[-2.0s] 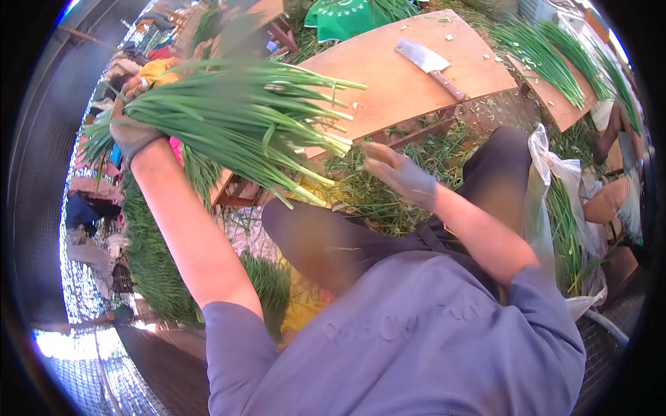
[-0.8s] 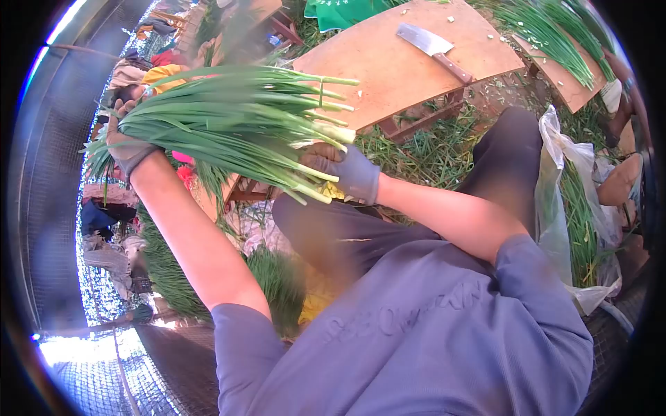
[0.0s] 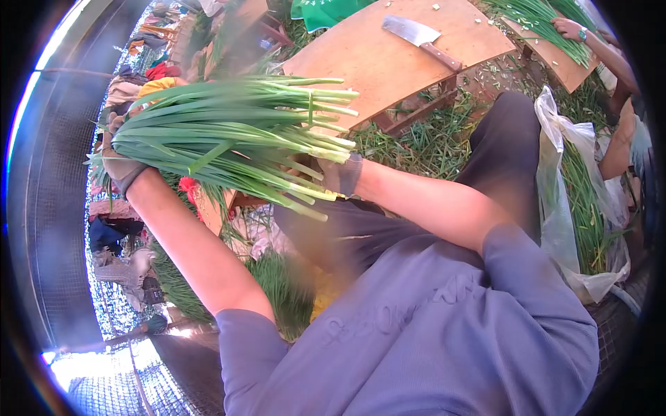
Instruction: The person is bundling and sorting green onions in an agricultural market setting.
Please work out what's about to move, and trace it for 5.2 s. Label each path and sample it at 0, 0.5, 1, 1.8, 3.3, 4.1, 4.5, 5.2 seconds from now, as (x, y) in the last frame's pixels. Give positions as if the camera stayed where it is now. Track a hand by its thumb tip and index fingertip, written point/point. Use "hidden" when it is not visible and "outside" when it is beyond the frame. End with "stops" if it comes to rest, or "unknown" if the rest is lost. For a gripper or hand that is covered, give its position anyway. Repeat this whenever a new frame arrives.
bunch of green onions: (224, 130) (215, 150) (214, 160) (212, 163) (197, 192) (196, 175) (193, 176) (200, 171)
left hand: (110, 130)/(116, 116) (107, 139)/(114, 122) (103, 150)/(107, 124) (98, 156)/(98, 132) (66, 200)/(56, 194) (75, 174)/(82, 185) (76, 155)/(92, 188) (98, 147)/(103, 123)
right hand: (300, 139)/(285, 149) (430, 194)/(428, 168) (378, 142)/(366, 146) (320, 148)/(312, 155) (325, 185)/(334, 161) (348, 177)/(350, 158) (370, 170)/(370, 157) (380, 200)/(368, 187)

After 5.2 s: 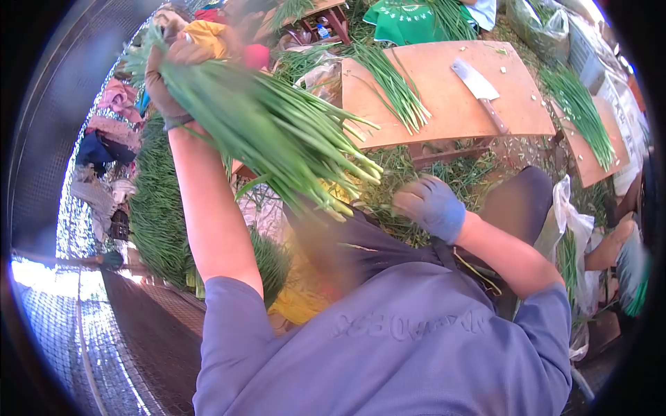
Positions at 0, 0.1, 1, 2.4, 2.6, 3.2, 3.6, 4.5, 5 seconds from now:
bunch of green onions: (260, 125) (258, 120) (284, 77) (425, 96) (453, 74) (429, 82) (422, 86) (412, 84) (418, 91)
left hand: (160, 42)/(183, 19) (163, 39)/(188, 13) outside outside outside (416, 108)/(395, 85) (399, 99)/(388, 88) (445, 120)/(438, 92) unknown
right hand: (410, 224)/(404, 209) (428, 238)/(422, 219) (397, 130)/(409, 102) (413, 104)/(415, 79) (450, 85)/(438, 80) (425, 66)/(431, 76) (429, 89)/(449, 83) (398, 51)/(394, 51) (414, 63)/(411, 62)

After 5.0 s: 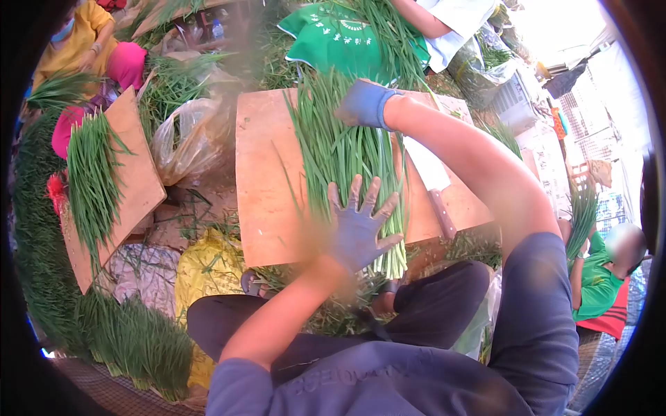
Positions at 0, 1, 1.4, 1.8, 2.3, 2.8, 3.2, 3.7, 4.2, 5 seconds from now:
bunch of green onions: (352, 166) (351, 191) stops
bunch of green onions: hidden hidden hidden (475, 331) (464, 329) (485, 341) (502, 346) (520, 355) (552, 360) (518, 308)
right hand: (354, 120)/(346, 115) (523, 348)/(516, 342) (476, 347)/(479, 339) (457, 313)/(472, 300) (442, 302)/(458, 287) (497, 338)/(509, 321) (501, 350)/(521, 331) (536, 349)/(548, 343) (508, 395)/(526, 396) (564, 298)/(546, 262)

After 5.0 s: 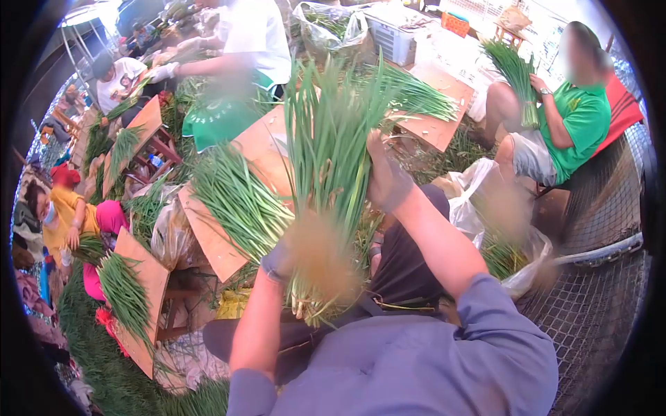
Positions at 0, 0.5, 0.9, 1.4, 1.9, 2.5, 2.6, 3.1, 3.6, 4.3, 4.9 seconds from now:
bunch of green onions: (328, 182) (360, 197) (328, 251) (324, 251) (407, 269) (189, 227) (153, 231) (130, 206) (142, 234) (124, 229) (97, 239)
left hand: (319, 251)/(321, 214) (338, 274)/(339, 236) (260, 300)/(251, 280) (302, 270)/(286, 239) (252, 99)/(273, 84) (65, 131)/(77, 122) (41, 124)/(48, 112) unknown
right hand: (371, 135)/(332, 132) (354, 141)/(326, 136) (314, 249)/(315, 250) (302, 236)/(296, 234) (262, 181)/(231, 93) (349, 279)/(338, 265) (362, 287)/(353, 269) (263, 293)/(243, 233) (220, 269)/(207, 272) (344, 301)/(342, 295) (289, 332)/(275, 309)

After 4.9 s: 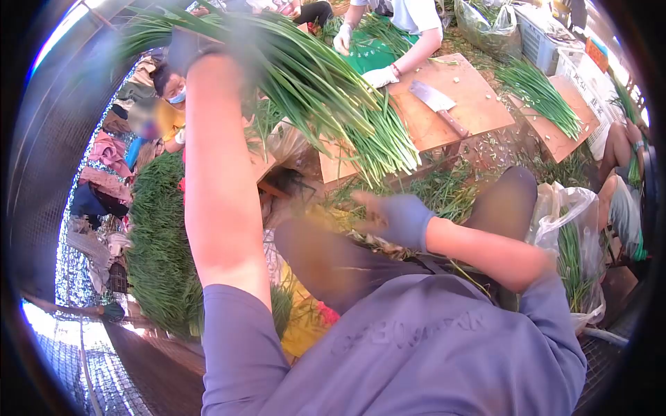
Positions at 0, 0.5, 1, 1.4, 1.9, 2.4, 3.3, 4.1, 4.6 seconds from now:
bunch of green onions: (265, 57) (272, 60) (264, 73) (268, 78) (293, 126) (242, 146) (248, 151) (261, 145) (256, 145)
left hand: (222, 14)/(209, 20) (231, 24)/(219, 26) (215, 33)/(206, 32) (226, 45)/(211, 45) (233, 18)/(235, 24) (124, 58)/(122, 65) (133, 55)/(152, 26) (154, 58)/(167, 80) (144, 76)/(147, 97)
right hand: (371, 224)/(369, 203) (345, 107)/(345, 114) (358, 195)/(355, 183) (363, 152)/(358, 159) (350, 59)/(339, 65) (389, 216)/(380, 219) (376, 211)/(367, 210) (328, 175)/(319, 180) (392, 195)/(383, 196)

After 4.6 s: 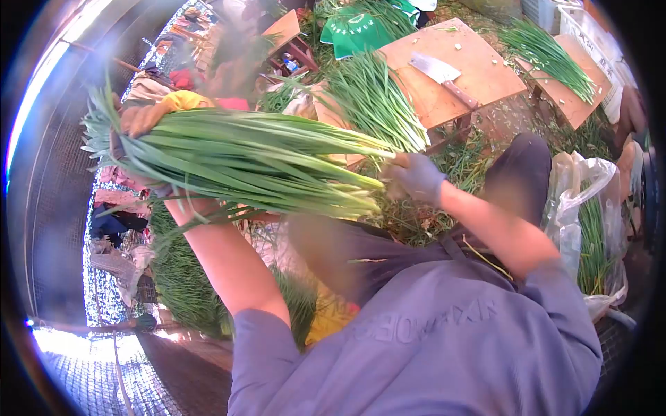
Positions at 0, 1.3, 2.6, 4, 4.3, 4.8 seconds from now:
bunch of green onions: (239, 158) (273, 160) (260, 157) (246, 169) (254, 166) (249, 148)
left hand: (112, 118)/(117, 138) (147, 116)/(152, 133) (137, 130)/(144, 136) (143, 128)/(142, 125) (152, 124)/(153, 119) (164, 125)/(179, 109)
right hand: (399, 183)/(390, 185) (399, 184)/(407, 179) (344, 147)/(336, 145) (372, 159)/(368, 135) (369, 81)/(349, 89) (333, 214)/(333, 187)

